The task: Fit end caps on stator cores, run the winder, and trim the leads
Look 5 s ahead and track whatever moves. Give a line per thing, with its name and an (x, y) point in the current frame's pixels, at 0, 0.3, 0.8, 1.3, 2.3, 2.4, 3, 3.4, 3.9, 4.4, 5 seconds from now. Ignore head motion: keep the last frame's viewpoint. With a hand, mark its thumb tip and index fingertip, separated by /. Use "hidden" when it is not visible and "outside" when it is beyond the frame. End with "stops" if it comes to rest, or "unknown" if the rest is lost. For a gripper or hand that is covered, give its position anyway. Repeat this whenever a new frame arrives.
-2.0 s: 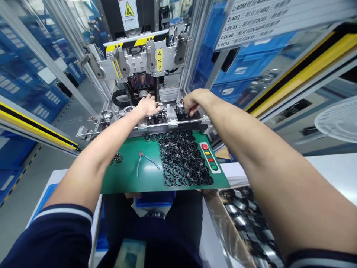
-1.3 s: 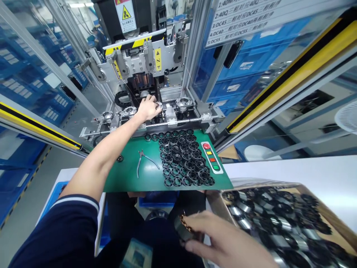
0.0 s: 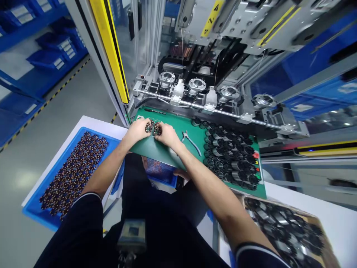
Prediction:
copper-wound stator: (161, 133) (157, 129) stops
stator core with black end caps: hidden hidden hidden hidden outside outside (214, 196) (166, 155) (166, 157) (168, 157) (171, 113)
stator core with black end caps: hidden hidden hidden hidden outside outside (236, 199) (195, 165) (186, 164) (186, 165) (209, 114)
left hand: (148, 134)/(150, 126) (146, 132)/(148, 122) (182, 177)/(183, 176) (261, 247)/(259, 244) outside/(326, 261) outside (215, 203)/(201, 182) (163, 157)/(163, 147) (163, 160)/(163, 152) (165, 158)/(166, 149) (169, 121)/(169, 107)

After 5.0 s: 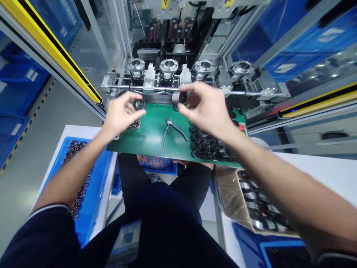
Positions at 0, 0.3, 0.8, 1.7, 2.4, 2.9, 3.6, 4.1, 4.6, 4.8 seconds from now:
stator core with black end caps: (138, 105) (133, 56) (136, 58) (137, 61) (137, 68) (136, 62) stops
stator core with black end caps: (180, 98) (173, 56) (171, 60) (171, 60) (167, 66) (169, 63) stops
stator core with black end caps: hidden hidden hidden hidden hidden hidden (260, 195) (245, 203) (165, 185) (148, 173)
stator core with black end caps: hidden hidden hidden hidden hidden hidden (276, 209) (309, 236) (239, 196) (198, 170)
left hand: (143, 113)/(140, 99) (136, 62)/(133, 52) (135, 69)/(138, 56) (135, 69)/(137, 57) (141, 81)/(143, 62) (162, 152)/(187, 137) (263, 200)/(268, 200) (250, 213)/(238, 197) (170, 191)/(165, 178) (153, 179)/(146, 164)
right hand: (177, 108)/(175, 93) (172, 63)/(172, 58) (170, 68)/(169, 58) (172, 68)/(168, 58) (162, 81)/(162, 65) (280, 150)/(299, 96) (277, 215)/(269, 199) (302, 237)/(301, 222) (244, 207)/(238, 198) (192, 177)/(200, 165)

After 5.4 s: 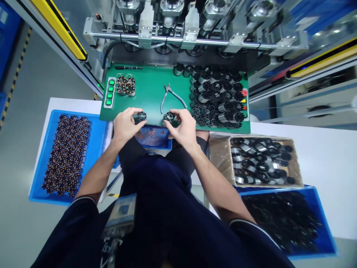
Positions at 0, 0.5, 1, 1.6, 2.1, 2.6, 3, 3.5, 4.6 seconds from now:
stator core with black end caps: (139, 117) (139, 112) (144, 120) outside outside outside (216, 6) outside outside
stator core with black end caps: (170, 118) (175, 114) (169, 121) outside outside outside outside (256, 9) hidden
left hand: (144, 122)/(142, 113) (143, 116)/(140, 109) (148, 124)/(147, 116) (208, 12)/outside (208, 12)/outside (207, 12)/outside (209, 32)/outside outside (155, 5)/outside
right hand: (164, 122)/(167, 114) (171, 120)/(173, 106) (162, 124)/(165, 118) outside outside outside outside (248, 20)/outside (249, 2)/outside

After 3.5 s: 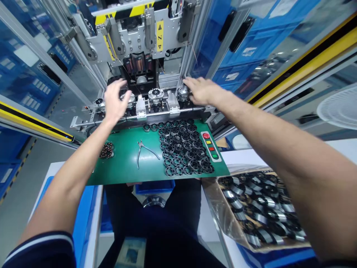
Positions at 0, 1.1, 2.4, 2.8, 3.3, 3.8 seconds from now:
left hand: (129, 94)/(126, 83) (117, 103)/(111, 93) (99, 179)/(101, 176) (136, 175)/(134, 169) (182, 193)/(184, 192) (154, 172)/(159, 163)
right hand: (183, 94)/(183, 82) (174, 91)/(171, 83) (207, 160)/(212, 153) (215, 165)/(214, 153) (326, 216)/(312, 203) (297, 198)/(291, 183)

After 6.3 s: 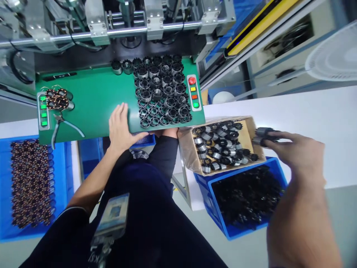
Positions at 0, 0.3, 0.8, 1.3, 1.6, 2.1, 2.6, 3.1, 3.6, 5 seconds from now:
handful of capped stator cores: (264, 136) (213, 133) (158, 112) (157, 111) (157, 111) hidden hidden hidden hidden hidden
handful of capped stator cores: hidden hidden hidden hidden hidden hidden (255, 154) (247, 150) (265, 151) (259, 147)
left hand: (148, 132)/(129, 105) (160, 128)/(138, 96) (163, 127)/(141, 97) (163, 127)/(140, 99) (162, 127)/(140, 95) (148, 124)/(138, 99) (262, 155)/(258, 153) (235, 144)/(238, 144) (252, 150)/(253, 145) (133, 150)/(131, 145)
right hand: (259, 140)/(264, 142) (213, 139)/(211, 130) (157, 113)/(154, 107) (157, 114)/(154, 107) (155, 112)/(152, 107) (247, 151)/(248, 142) (255, 161)/(250, 148) (248, 155)/(242, 148) (258, 156)/(257, 153) (250, 143)/(253, 149)

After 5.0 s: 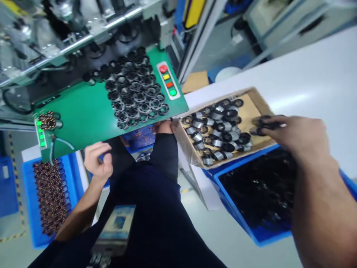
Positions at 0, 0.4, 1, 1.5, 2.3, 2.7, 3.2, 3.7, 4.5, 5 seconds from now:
handful of capped stator cores: (264, 124) (190, 108) (137, 78) (133, 78) hidden hidden hidden hidden hidden hidden
handful of capped stator cores: hidden hidden hidden hidden hidden (246, 139) (264, 131) (259, 130) (256, 133) hidden
left hand: (110, 154)/(111, 150) (105, 126)/(106, 125) (109, 125)/(108, 125) (110, 125)/(109, 125) (134, 142)/(134, 140) (224, 135)/(235, 138) (257, 117)/(258, 116) (244, 130)/(260, 121) (178, 166)/(181, 165) (106, 145)/(106, 144)
right hand: (250, 121)/(259, 128) (181, 114)/(177, 101) (136, 80)/(132, 74) (133, 82)/(129, 75) (259, 138)/(264, 133) (243, 146)/(245, 134) (255, 134)/(259, 122) (239, 150)/(248, 140) (254, 140)/(254, 133) unknown

